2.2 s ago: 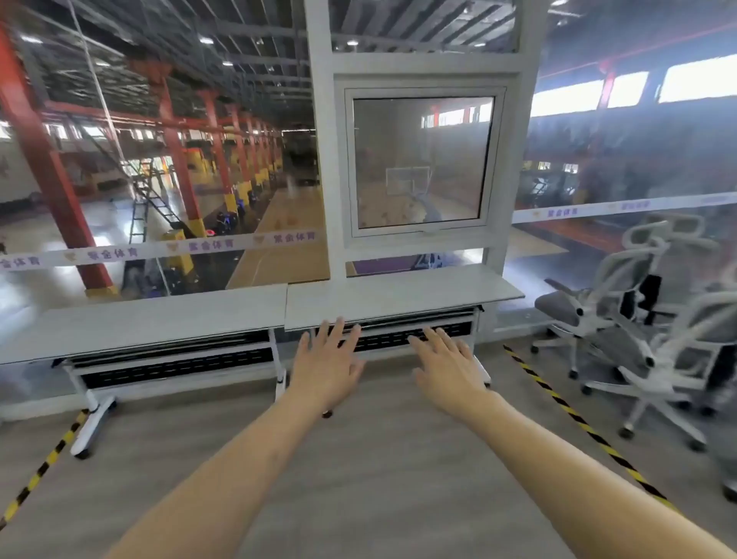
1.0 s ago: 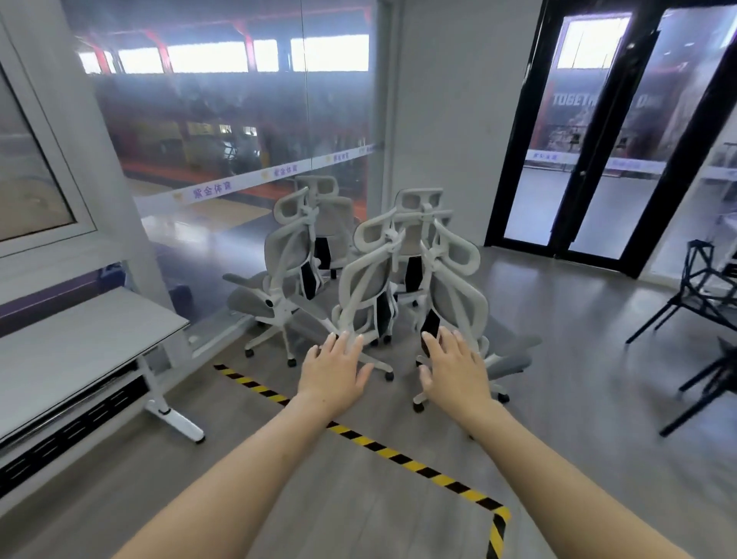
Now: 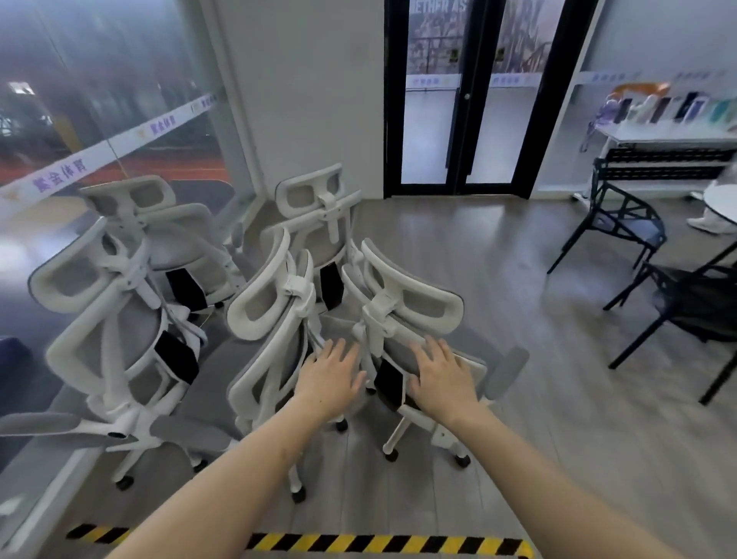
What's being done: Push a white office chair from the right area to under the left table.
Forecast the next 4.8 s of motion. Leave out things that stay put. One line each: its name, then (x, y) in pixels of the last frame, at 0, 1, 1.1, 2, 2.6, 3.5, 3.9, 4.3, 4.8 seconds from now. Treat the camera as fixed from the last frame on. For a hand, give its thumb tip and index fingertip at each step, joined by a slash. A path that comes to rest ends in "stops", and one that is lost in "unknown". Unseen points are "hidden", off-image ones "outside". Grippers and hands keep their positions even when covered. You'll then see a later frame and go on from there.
white office chair: (412, 346) (436, 374) (436, 375) outside outside hidden hidden hidden hidden
left hand: (364, 369)/(354, 341) (374, 318)/(382, 300) (375, 325)/(382, 304) outside/(508, 537) outside unknown
right hand: (411, 372)/(415, 340) (418, 357)/(437, 331) (419, 358)/(437, 334) outside unknown

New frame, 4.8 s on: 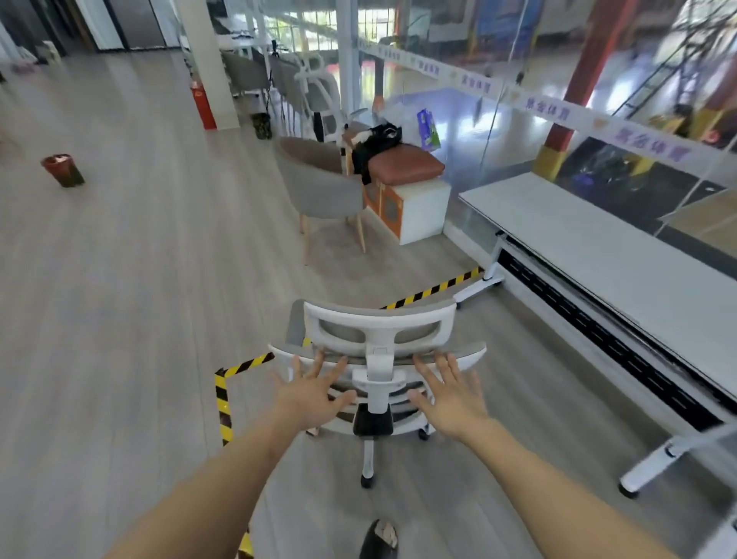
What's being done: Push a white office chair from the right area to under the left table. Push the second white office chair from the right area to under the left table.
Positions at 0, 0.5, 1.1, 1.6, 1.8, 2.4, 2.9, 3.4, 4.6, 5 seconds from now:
white office chair: (378, 369) (404, 309) (418, 295) (411, 284) stops
left hand: (354, 389)/(344, 357) (385, 278)/(381, 263) (387, 236)/(387, 233) (473, 281)/(490, 264) (581, 386)/(610, 367) unknown
right hand: (413, 386)/(419, 355) (424, 292)/(438, 275) (416, 260)/(433, 250) (495, 319)/(514, 319) (611, 454)/(635, 454) unknown

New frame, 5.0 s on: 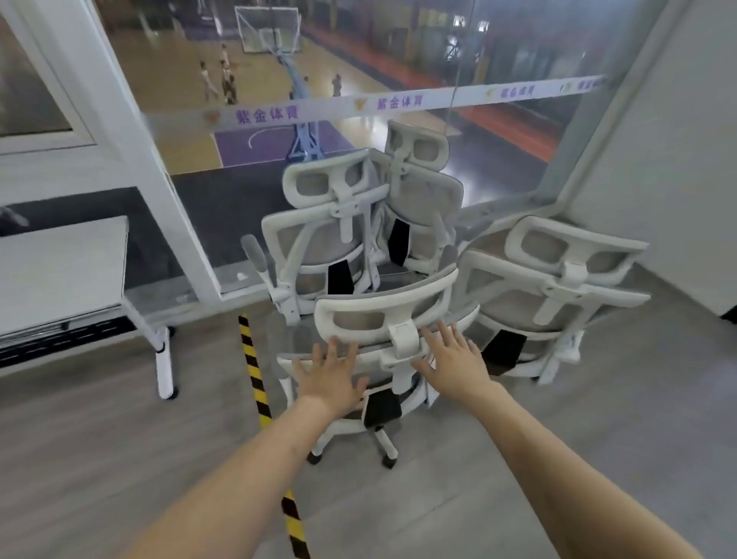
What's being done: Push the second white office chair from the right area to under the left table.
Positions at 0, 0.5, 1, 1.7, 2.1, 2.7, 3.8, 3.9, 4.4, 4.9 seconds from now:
white office chair: (386, 357) (377, 373) (315, 439) outside outside outside hidden hidden hidden hidden
left hand: (366, 374)/(355, 338) (346, 408)/(333, 367) outside/(208, 528) outside unknown
right hand: (415, 356)/(426, 325) (390, 383)/(401, 352) (291, 544)/(309, 474) outside outside unknown

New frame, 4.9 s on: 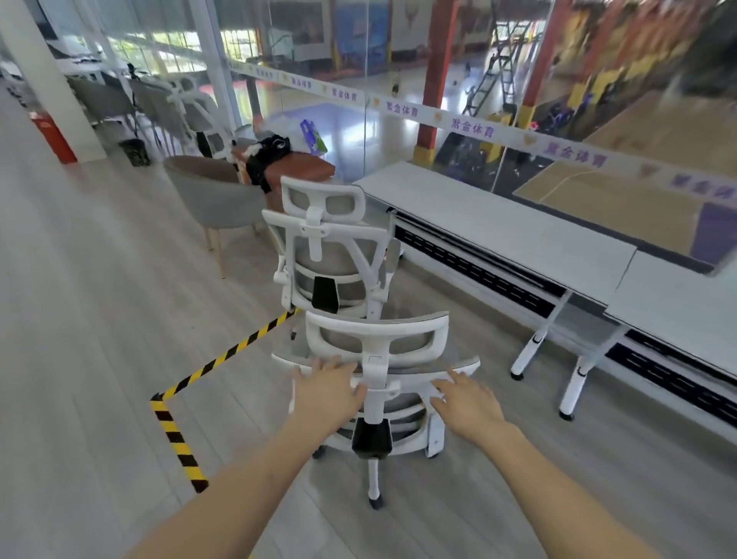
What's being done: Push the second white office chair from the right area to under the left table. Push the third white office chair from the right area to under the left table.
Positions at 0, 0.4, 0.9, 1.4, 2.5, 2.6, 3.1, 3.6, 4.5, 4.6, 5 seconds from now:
white office chair: (375, 380) (361, 375) stops
left hand: (360, 380)/(355, 365) (546, 465)/(535, 426) outside unknown
right hand: (434, 395)/(433, 377) (610, 507)/(609, 485) unknown

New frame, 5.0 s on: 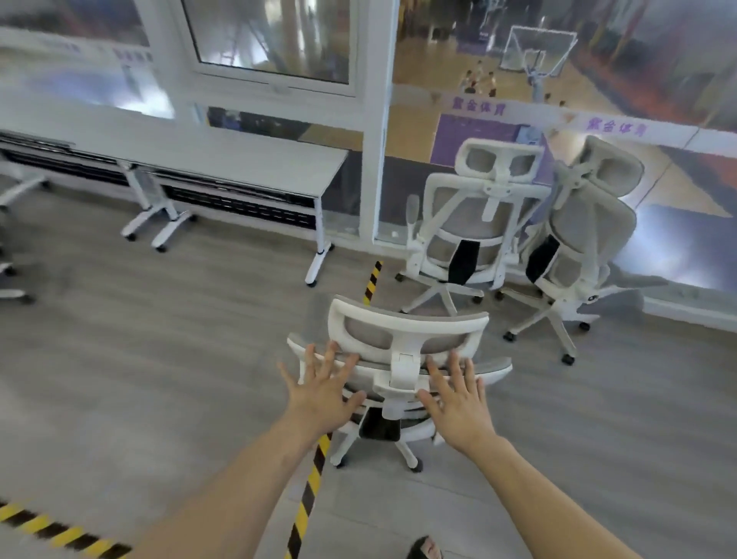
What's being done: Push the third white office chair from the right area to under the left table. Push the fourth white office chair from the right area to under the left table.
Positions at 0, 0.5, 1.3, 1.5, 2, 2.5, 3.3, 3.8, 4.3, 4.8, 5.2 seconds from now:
white office chair: (397, 375) (258, 370) (96, 335) (61, 323) outside outside outside outside stops
left hand: (365, 388)/(355, 351) (192, 397)/(169, 366) (23, 331)/outside outside outside outside outside (37, 193)/(55, 182) (241, 239)/(258, 226) (373, 205)/(381, 197) (442, 175)/(444, 168)
right hand: (422, 388)/(431, 356) (246, 365)/(249, 334) (69, 293)/(64, 274) (24, 280)/(23, 262) outside outside outside (71, 201)/(90, 199) (266, 274)/(283, 276) (408, 231)/(418, 233) (474, 196)/(480, 199)

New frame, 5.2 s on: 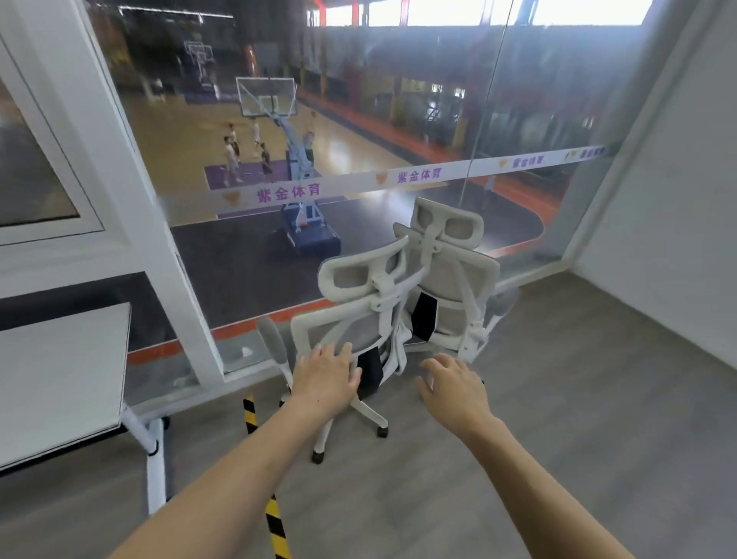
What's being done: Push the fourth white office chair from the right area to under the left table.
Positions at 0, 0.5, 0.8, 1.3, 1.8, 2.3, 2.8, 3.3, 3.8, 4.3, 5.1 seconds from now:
white office chair: (359, 323) (360, 327) (361, 330) (361, 336) (347, 410) (349, 556) outside outside outside outside hidden
left hand: (358, 365)/(346, 343) (368, 302)/(351, 286) (377, 307)/(351, 291) (375, 321)/(351, 308) (369, 421)/(335, 406) outside outside outside outside unknown
right hand: (421, 376)/(423, 369) (402, 287)/(401, 273) (395, 289)/(391, 275) (400, 302)/(394, 288) (406, 390)/(389, 366) (432, 558)/(392, 520) outside outside outside outside (63, 542)/(65, 510)

